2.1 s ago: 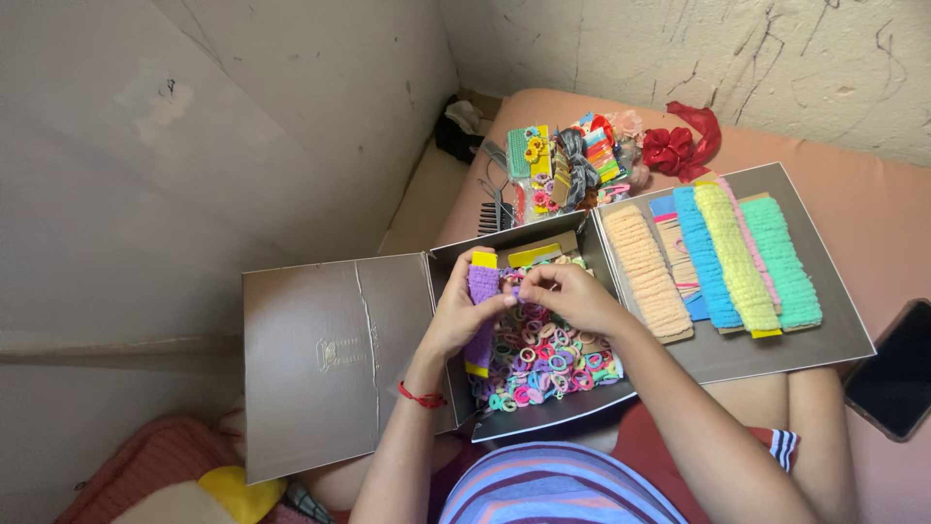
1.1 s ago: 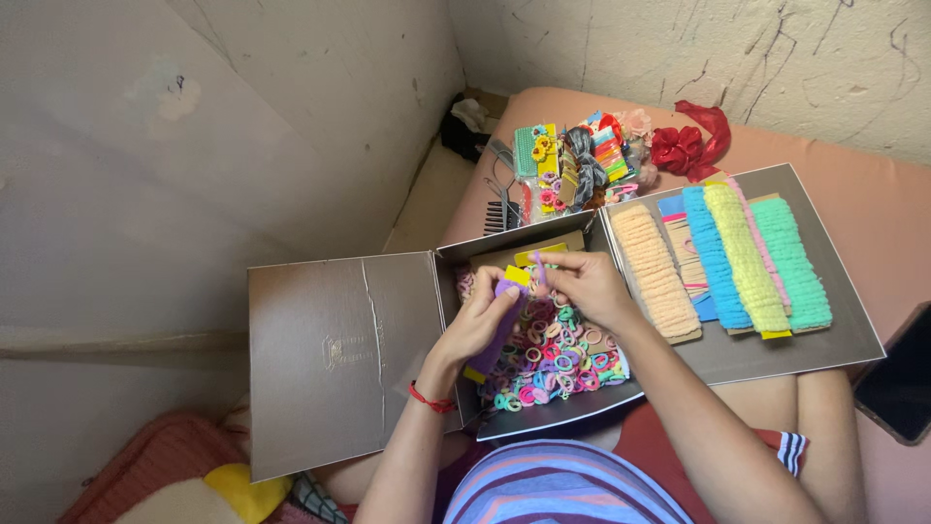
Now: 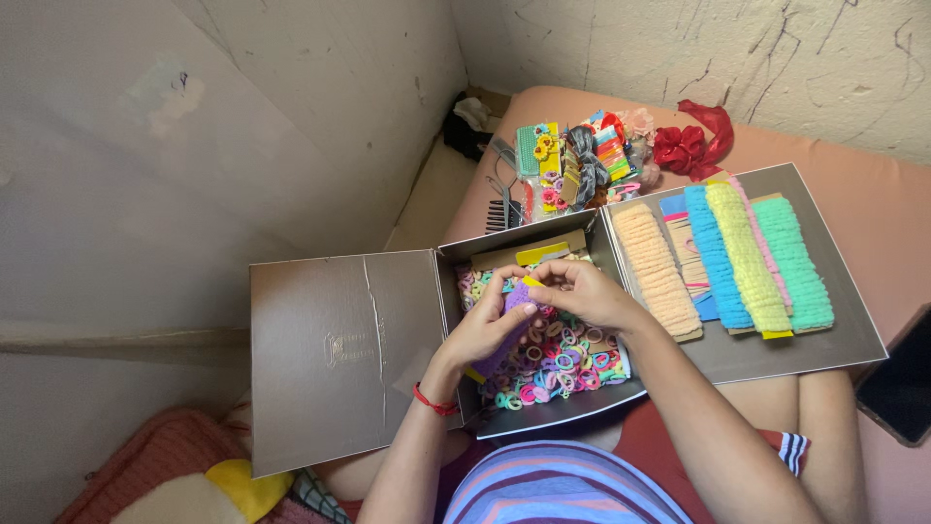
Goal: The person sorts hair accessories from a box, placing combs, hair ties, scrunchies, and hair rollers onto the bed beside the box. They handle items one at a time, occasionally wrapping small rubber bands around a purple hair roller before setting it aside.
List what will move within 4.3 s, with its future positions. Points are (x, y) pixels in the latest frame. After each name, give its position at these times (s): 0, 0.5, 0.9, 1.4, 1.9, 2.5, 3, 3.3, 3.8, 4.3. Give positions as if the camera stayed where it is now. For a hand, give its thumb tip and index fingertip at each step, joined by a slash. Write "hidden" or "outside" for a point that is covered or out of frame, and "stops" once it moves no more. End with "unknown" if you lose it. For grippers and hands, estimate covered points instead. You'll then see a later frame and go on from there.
yellow card roller wrapped in purple hair ties: (503, 330) (498, 332) (499, 328) (468, 294) (473, 303) (481, 313) (483, 312) (482, 313) (479, 307) (497, 330)
left hand: (533, 307)/(528, 276) (504, 281)/(513, 285) (500, 292)/(503, 293) (469, 255)/(468, 239) (487, 267)/(484, 250) (515, 299)/(505, 269) (514, 297)/(507, 273) (510, 297)/(502, 271) (506, 287)/(492, 266) (518, 292)/(519, 290)
right hand: (533, 293)/(529, 291) (531, 287)/(530, 288) (521, 303)/(519, 306) (533, 324)/(527, 315) (514, 348)/(514, 341) (535, 284)/(539, 273) (523, 295)/(526, 287) (525, 296)/(536, 282) (522, 297)/(515, 304) (542, 281)/(532, 267)

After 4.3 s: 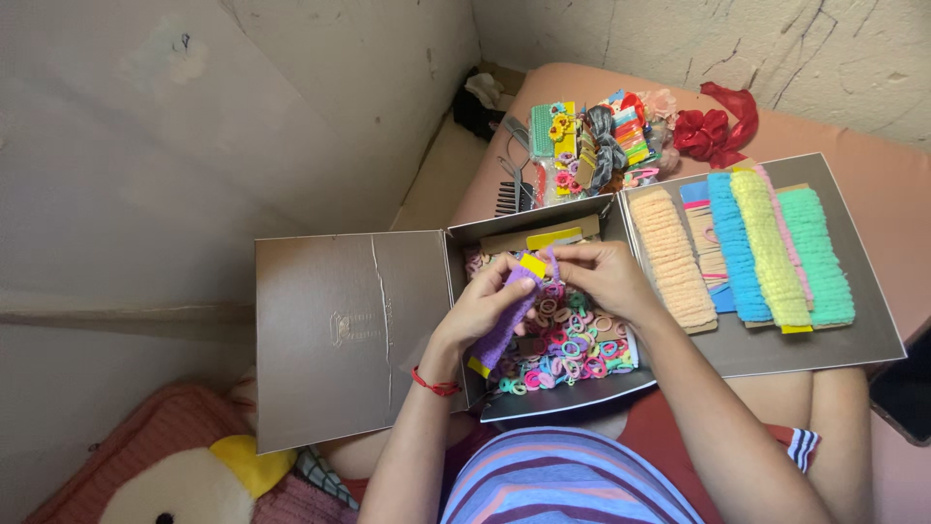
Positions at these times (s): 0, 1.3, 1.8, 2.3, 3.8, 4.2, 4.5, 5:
yellow card roller wrapped in purple hair ties: (506, 316) (504, 316) (502, 314) (474, 281) (496, 296) (505, 317) (511, 316) (519, 323)
small purple hair tie: hidden hidden hidden hidden (530, 277) (555, 257) (554, 268) hidden
left hand: (529, 279)/(530, 276) (510, 261)/(522, 275) (506, 273)/(516, 271) (475, 244)/(476, 229) (521, 279)/(508, 254) (522, 277)/(523, 274) (538, 287)/(538, 285) (550, 304)/(542, 276)
right hand: (555, 268)/(545, 253) (533, 281)/(532, 281) (526, 289)/(535, 293) (565, 273)/(552, 266) (545, 276)/(539, 286) (563, 256)/(549, 244) (555, 274)/(545, 256) (553, 281)/(548, 270)

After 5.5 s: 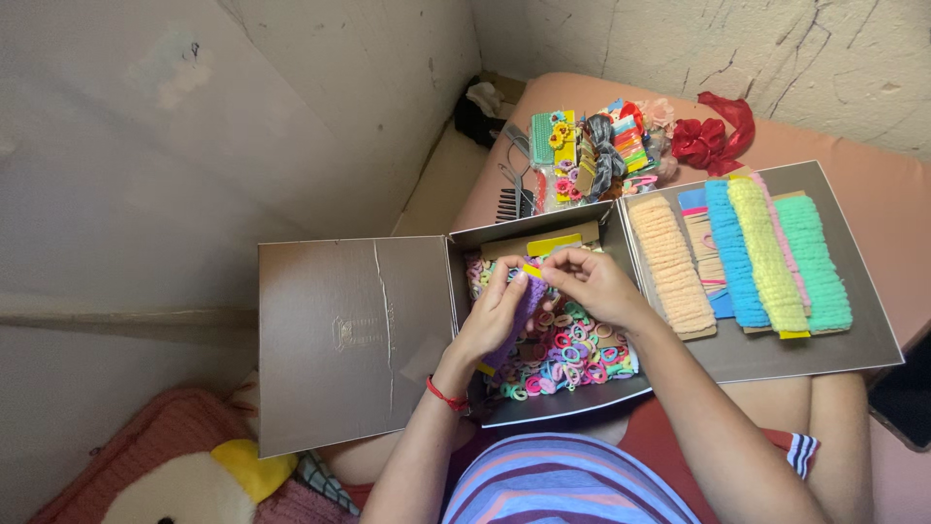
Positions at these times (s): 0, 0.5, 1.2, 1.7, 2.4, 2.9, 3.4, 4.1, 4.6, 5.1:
yellow card roller wrapped in purple hair ties: (512, 320) (511, 319) (475, 255) (460, 271) (469, 279) (482, 292) (485, 303) (479, 289) (487, 299) (490, 305)
left hand: (524, 276)/(530, 271) (527, 279)/(535, 273) (492, 205)/(490, 195) (473, 216)/(474, 206) (470, 218)/(484, 209) (468, 223)/(504, 237) (490, 246)/(497, 254) (488, 239)/(495, 230) (498, 248)/(506, 241) (528, 286)/(513, 251)
right hand: (544, 278)/(541, 271) (554, 238)/(554, 241) (494, 195)/(492, 183) (540, 119)/(541, 121) (564, 151)/(570, 155) (508, 216)/(504, 215) (513, 257)/(510, 258) (574, 260)/(561, 251) (565, 276)/(554, 266) (539, 283)/(538, 272)

